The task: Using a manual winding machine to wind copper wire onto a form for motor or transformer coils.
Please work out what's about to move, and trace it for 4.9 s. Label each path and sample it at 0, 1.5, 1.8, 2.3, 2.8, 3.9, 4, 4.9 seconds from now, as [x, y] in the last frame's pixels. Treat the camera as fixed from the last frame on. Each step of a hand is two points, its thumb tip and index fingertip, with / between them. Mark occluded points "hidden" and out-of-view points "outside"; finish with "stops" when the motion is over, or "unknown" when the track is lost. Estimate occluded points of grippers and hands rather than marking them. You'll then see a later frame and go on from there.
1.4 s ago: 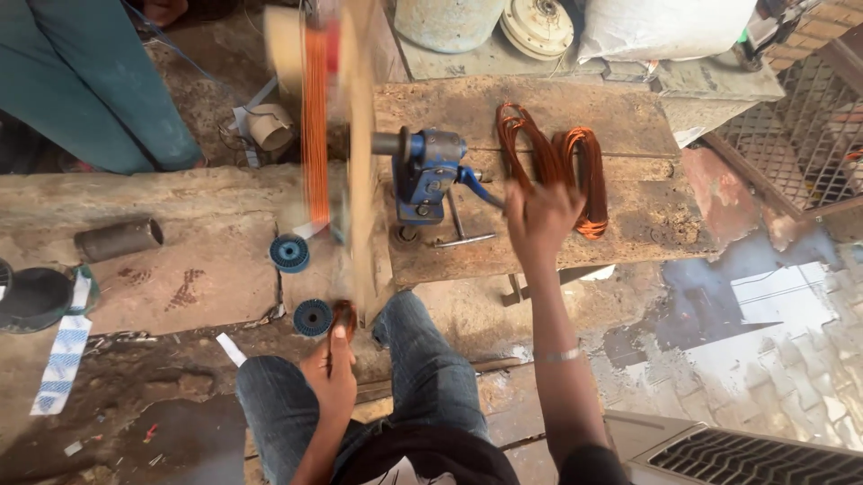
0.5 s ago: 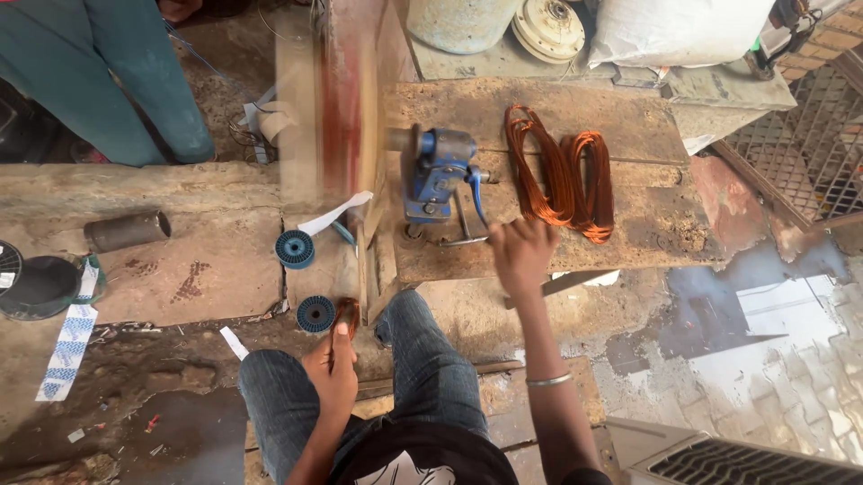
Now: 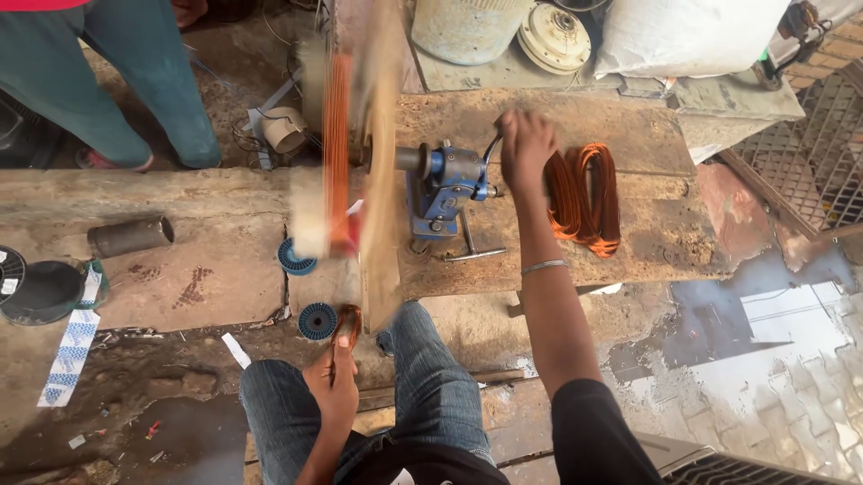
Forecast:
blue crank handle with black grip: [491, 145] [483, 235] [507, 186] [478, 205] [508, 190] [504, 170] [502, 145] [479, 224]
left hand: [342, 341]/[349, 373] [345, 344]/[354, 376] [343, 350]/[351, 380] [341, 347]/[349, 378] [342, 352]/[349, 383] [337, 326]/[340, 365] [333, 314]/[336, 352] [340, 271]/[353, 304]
right hand: [512, 113]/[503, 124] [493, 237]/[495, 243] [565, 141]/[542, 169] [481, 205]/[480, 195] [566, 148]/[545, 172] [553, 115]/[535, 135] [530, 112]/[523, 123] [477, 228]/[485, 224]

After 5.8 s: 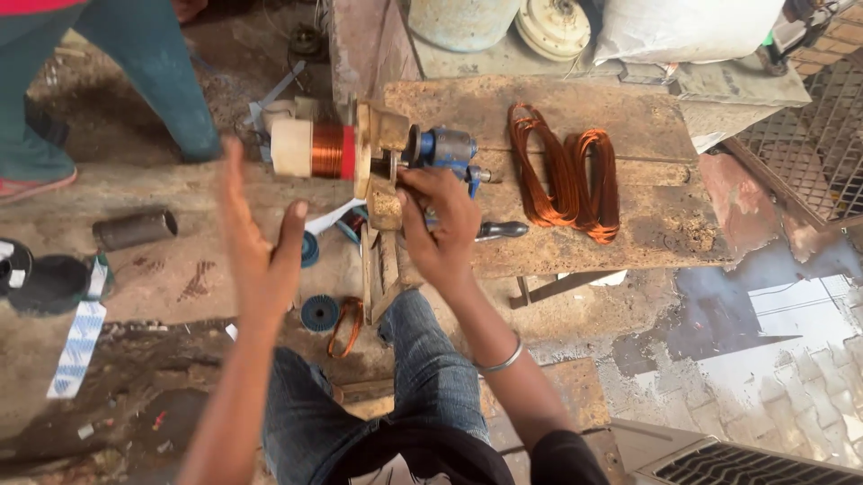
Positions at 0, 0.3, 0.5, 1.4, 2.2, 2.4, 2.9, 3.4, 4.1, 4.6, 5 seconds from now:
wooden winding form with two spools: [367, 159] [368, 146] [366, 148] [362, 154] [363, 120] [363, 111] stops
copper wire coil: [326, 150] [328, 151] hidden hidden hidden [325, 152] [325, 152] [325, 152] [322, 156] [294, 109] [300, 129]
left hand: [301, 202]/[255, 155] [352, 170]/[354, 129] [336, 133]/[335, 131] [289, 117]/[305, 108] [287, 113]/[305, 101] [351, 201]/[347, 200] [291, 137]/[281, 160] [317, 283]/[333, 280] [339, 108]/[335, 106] [341, 39]/[337, 66] [323, 45]/[298, 85]
right hand: [404, 189]/[403, 178] [395, 82]/[395, 77] [320, 88]/[282, 64] [324, 96]/[314, 72] [350, 144]/[353, 139] [493, 257]/[496, 255] [447, 386]/[432, 391] [446, 224]/[448, 213] [362, 237]/[362, 257] [334, 178]/[304, 164] [311, 177]/[304, 171]

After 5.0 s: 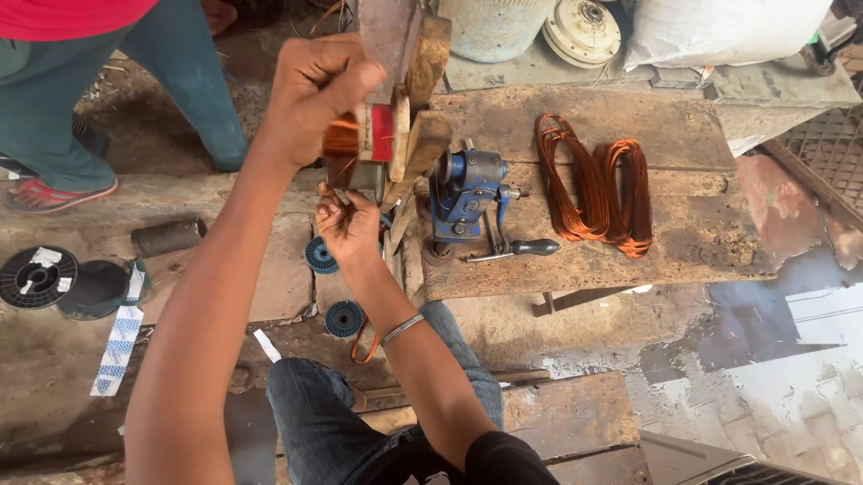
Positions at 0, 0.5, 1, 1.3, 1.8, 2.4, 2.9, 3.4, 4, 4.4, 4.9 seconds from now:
blue crank handle with black grip: [510, 244] [510, 244] [510, 244] [510, 244] [510, 244] [510, 244] [510, 244] [510, 244] [510, 244] [516, 238] [525, 207]
wooden winding form with two spools: [402, 135] [402, 135] [402, 135] [402, 135] [402, 135] [402, 135] [402, 135] [402, 135] [401, 130] [384, 158] [394, 168]
copper wire coil: [341, 151] [342, 264] [414, 314] [425, 287] [428, 298] [420, 298] [418, 289] [407, 307] [555, 179] stops
copper wire coil: hidden hidden hidden hidden hidden hidden hidden hidden hidden [361, 149] [373, 170]
left hand: [369, 74]/[343, 111] [311, 209]/[313, 256] [406, 295]/[409, 297] [410, 291]/[408, 287] [408, 279]/[417, 274] [409, 286]/[410, 278] [392, 283]/[405, 289] [315, 271]/[317, 250] [329, 115]/[280, 68] [354, 256]/[370, 256] [378, 326]/[394, 346]
right hand: [346, 191]/[339, 185] [371, 253]/[365, 239] [421, 287]/[431, 297] [442, 278]/[434, 271] [437, 256]/[439, 261] [432, 271]/[435, 266] [429, 277]/[428, 295] [490, 337]/[487, 349] [573, 263]/[592, 251] [502, 234]/[509, 208] [522, 216]/[518, 180]

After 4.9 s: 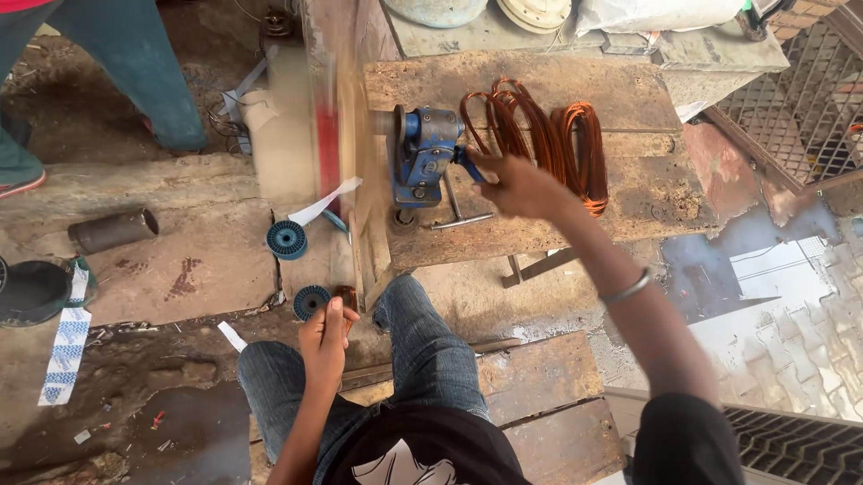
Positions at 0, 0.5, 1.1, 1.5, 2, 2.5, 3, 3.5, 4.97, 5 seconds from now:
blue crank handle with black grip: [475, 171] [483, 106] [460, 191] [481, 167] [464, 135] [475, 188] [460, 121] [467, 199] [468, 113] [466, 116]
copper wire coil: [318, 141] [316, 155] [309, 111] [306, 99] [304, 108] [304, 108] [303, 114] [300, 115] [305, 122] [309, 121]
left hand: [337, 303]/[356, 322] [332, 303]/[349, 325] [327, 307]/[345, 331] [327, 311]/[342, 341] stops
right hand: [474, 182]/[469, 146] [509, 25]/[504, 47] [457, 192]/[468, 177] [523, 130]/[521, 129] [462, 116]/[462, 108] [492, 182]/[503, 211] [473, 79]/[471, 98] [495, 199]/[487, 183] [502, 62]/[490, 67] [494, 66]/[483, 68]

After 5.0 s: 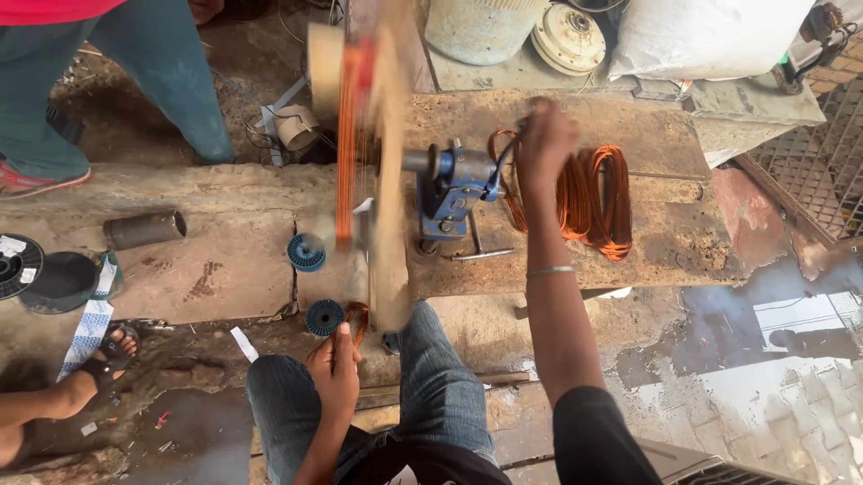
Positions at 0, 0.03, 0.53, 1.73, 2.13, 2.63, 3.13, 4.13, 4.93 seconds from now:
blue crank handle with black grip: [506, 151] [503, 154] [491, 230] [506, 216] [500, 156] [495, 232] [502, 149] [503, 150] [518, 179]
right hand: [540, 103]/[527, 106] [531, 106]/[521, 106] [502, 234]/[499, 247] [532, 216]/[535, 242] [518, 112]/[522, 119] [503, 242]/[509, 253] [523, 104]/[520, 125] [528, 94]/[522, 131] [576, 132]/[556, 164]

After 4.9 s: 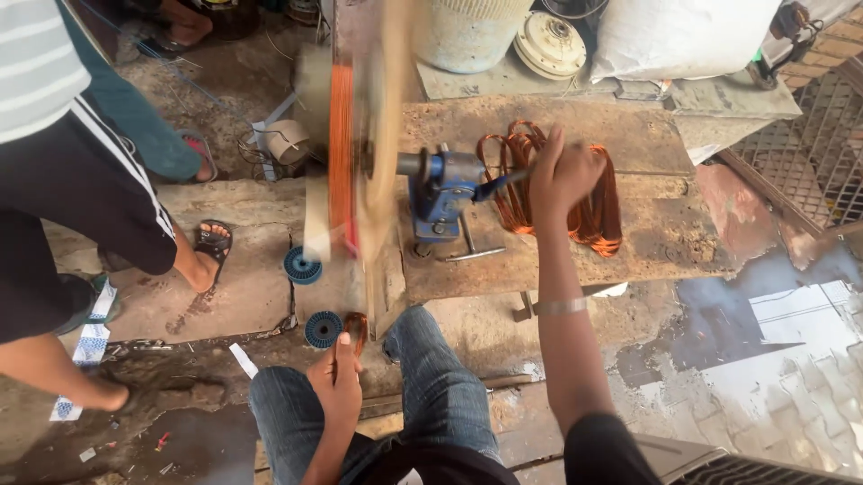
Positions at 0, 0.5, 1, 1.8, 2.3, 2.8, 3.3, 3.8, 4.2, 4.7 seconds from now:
blue crank handle with black grip: [507, 179] [481, 208] [507, 178] [497, 220] [486, 168] [498, 217] [490, 157] [482, 218] [506, 233] [506, 233]
wooden winding form with two spools: [374, 162] [371, 160] [371, 162] [373, 161] [374, 163] [369, 165] [373, 160] [373, 167] [394, 166] [383, 195]
copper wire coil: [341, 148] [340, 147] [339, 151] [339, 149] [340, 151] [342, 159] [344, 146] [340, 160] [348, 166] [343, 183]
left hand: [344, 338]/[356, 369] [344, 338]/[357, 369] [345, 338]/[358, 369] [344, 341]/[357, 371] [348, 342]/[359, 372] [344, 348]/[358, 379] [336, 300]/[340, 340] [343, 271]/[352, 308] [363, 289]/[376, 320] [332, 254]/[322, 232]
right hand: [560, 130]/[543, 163] [482, 203]/[484, 207] [562, 129]/[542, 160] [532, 213]/[536, 235] [494, 138]/[491, 153] [533, 207]/[525, 232] [496, 126]/[497, 135] [482, 201]/[488, 209] [408, 226]/[470, 148] [422, 222]/[420, 208]

